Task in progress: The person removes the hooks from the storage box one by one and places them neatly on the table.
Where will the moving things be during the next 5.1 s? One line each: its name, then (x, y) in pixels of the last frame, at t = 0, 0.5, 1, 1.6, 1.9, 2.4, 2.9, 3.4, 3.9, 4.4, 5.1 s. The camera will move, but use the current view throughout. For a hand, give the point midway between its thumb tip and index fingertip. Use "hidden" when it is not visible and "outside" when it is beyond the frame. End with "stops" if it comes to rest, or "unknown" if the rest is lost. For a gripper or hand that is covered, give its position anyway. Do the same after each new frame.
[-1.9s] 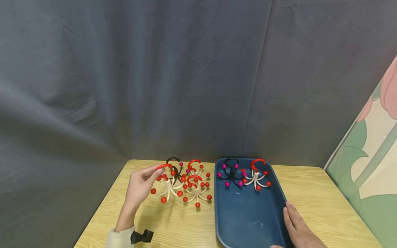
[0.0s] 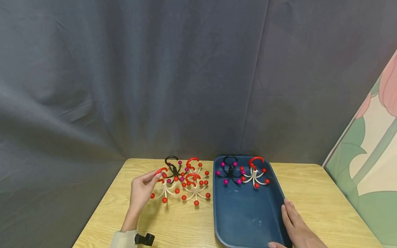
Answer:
left hand: (165, 172) (171, 175) (170, 176) (169, 176) (172, 174) (181, 160) (203, 155) (223, 152) (232, 151) (234, 155) (236, 156)

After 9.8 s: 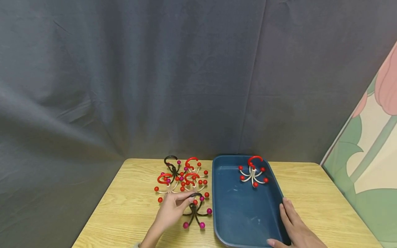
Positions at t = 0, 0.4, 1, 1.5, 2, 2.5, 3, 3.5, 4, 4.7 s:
left hand: (200, 195) (199, 195) (197, 196) (198, 197) (206, 186) (227, 175) (248, 160) (255, 156) (254, 158) (257, 158)

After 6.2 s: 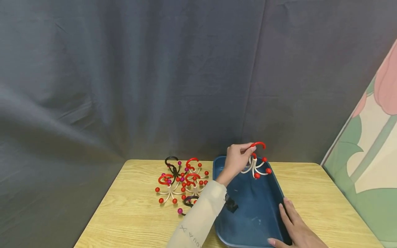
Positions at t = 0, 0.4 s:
white multi-prong hook with red handle and red balls: (254, 162) (246, 163)

